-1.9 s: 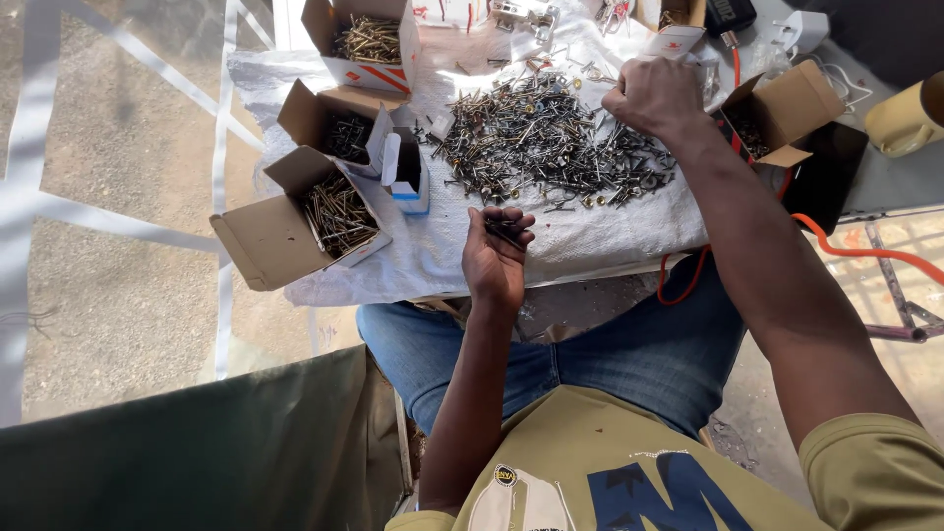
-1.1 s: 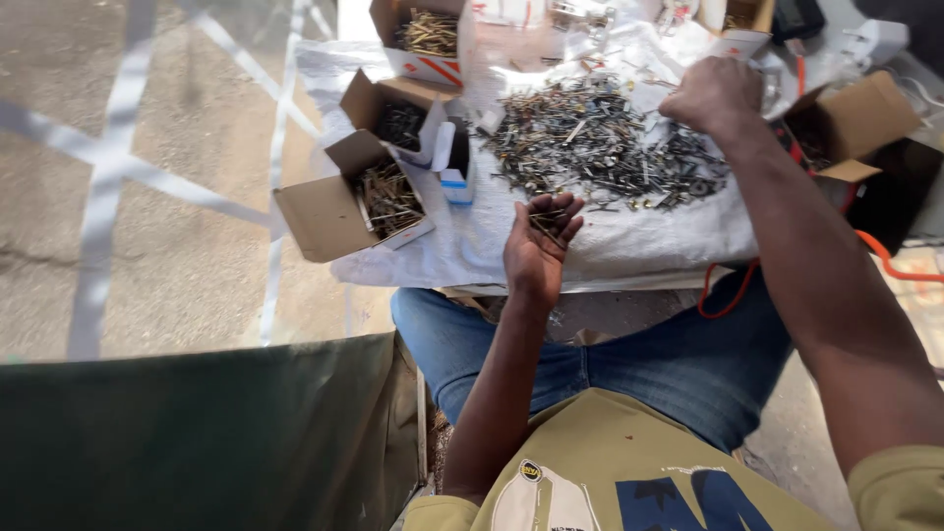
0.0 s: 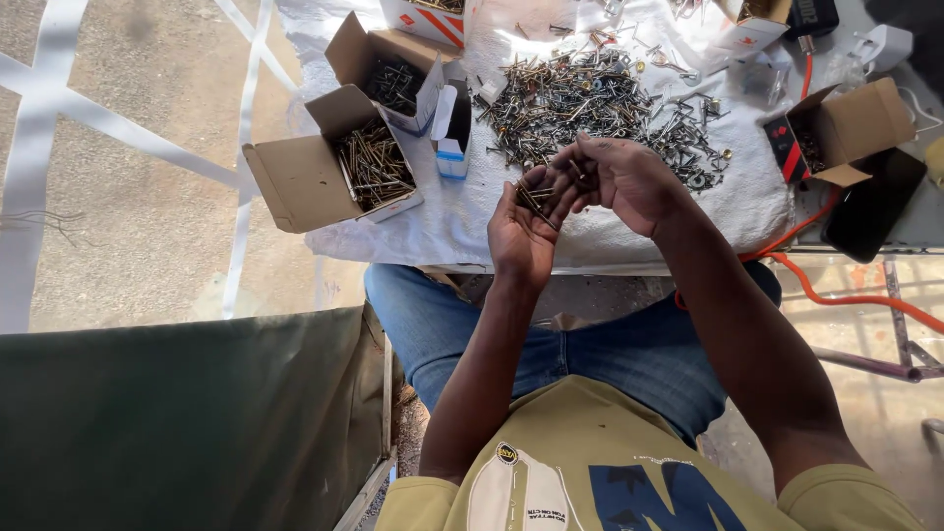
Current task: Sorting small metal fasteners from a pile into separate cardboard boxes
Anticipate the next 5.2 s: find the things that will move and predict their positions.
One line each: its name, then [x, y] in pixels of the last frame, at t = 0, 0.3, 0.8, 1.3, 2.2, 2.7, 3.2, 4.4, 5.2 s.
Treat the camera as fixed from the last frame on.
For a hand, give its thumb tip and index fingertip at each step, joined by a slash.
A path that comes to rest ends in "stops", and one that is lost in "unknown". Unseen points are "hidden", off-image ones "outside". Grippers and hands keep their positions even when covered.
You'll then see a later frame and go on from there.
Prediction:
bunch of long brass screws: [535, 201] [534, 201] [537, 201] [541, 199] [536, 204] [537, 201] [529, 206] [527, 211] [525, 221]
right hand: [573, 132]/[555, 161] [545, 191]/[548, 181] [556, 186]/[551, 182] [565, 167]/[563, 162] [553, 190]/[556, 195] [612, 172]/[596, 186] [541, 199]/[548, 203] [541, 199]/[539, 190] [529, 220]/[531, 209]

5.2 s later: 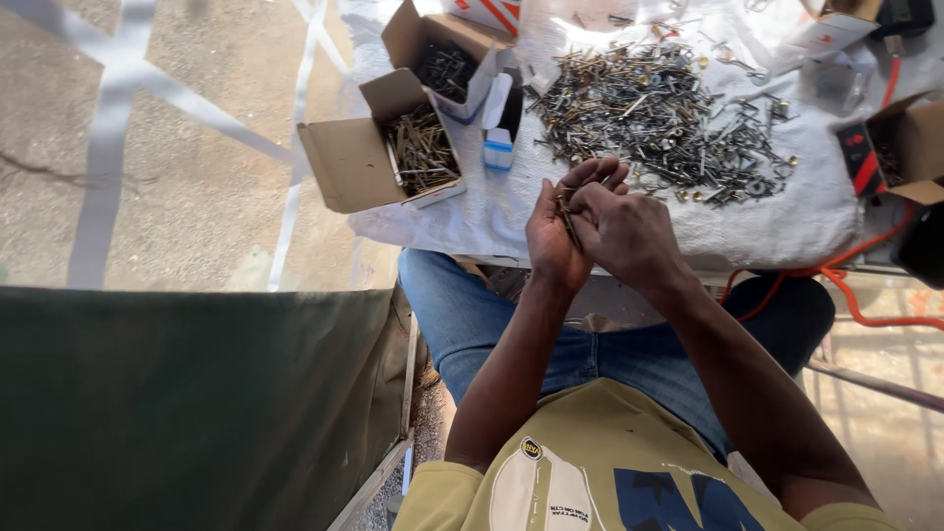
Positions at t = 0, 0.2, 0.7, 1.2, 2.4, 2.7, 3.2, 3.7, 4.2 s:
small bunch of short brass screws: hidden hidden [646, 205] hidden hidden hidden [762, 205] hidden hidden
left hand: [546, 180]/[593, 160] [547, 179]/[594, 162] [540, 182]/[585, 167] [540, 183]/[583, 182] [392, 85]/[395, 94] [409, 93]/[401, 105] [612, 145]/[612, 154] [624, 158]/[622, 148] [619, 162]/[614, 154]
right hand: [571, 217]/[574, 206] [571, 209]/[577, 205] [647, 187]/[634, 194] [717, 122]/[690, 155] [682, 153]/[693, 198] [682, 154]/[687, 197] [811, 176]/[794, 154] [834, 153]/[799, 172] [901, 124]/[897, 110]

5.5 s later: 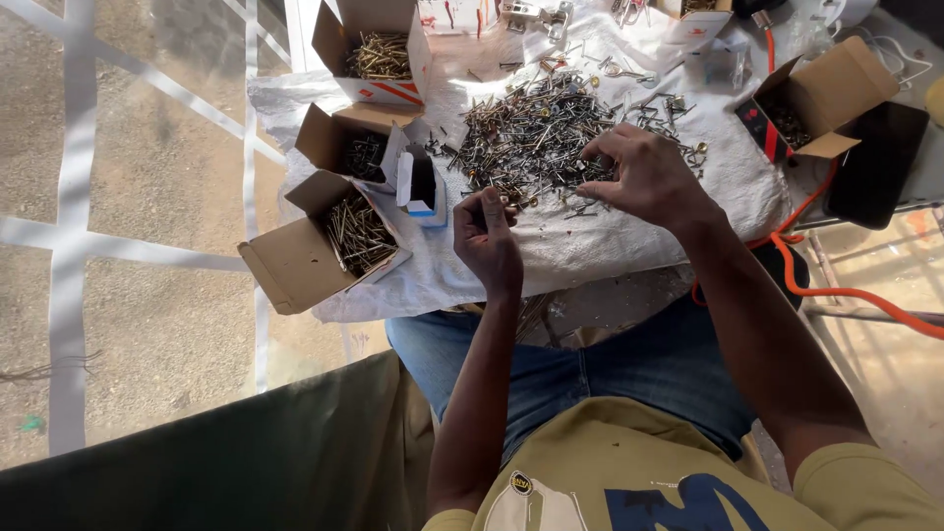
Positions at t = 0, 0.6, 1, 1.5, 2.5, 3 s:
single small screw: hidden hidden [569, 138] [562, 166] [553, 177] [540, 178]
left hand: [489, 192]/[493, 195] [472, 217]/[494, 221] [483, 216]/[498, 226] [526, 200]/[507, 192] [553, 187]/[546, 170] [540, 190]/[533, 170]
right hand: [585, 187]/[588, 157] [481, 178]/[476, 166] [566, 154]/[552, 130] [564, 174]/[564, 148] [557, 167]/[561, 154] [545, 179]/[544, 169]

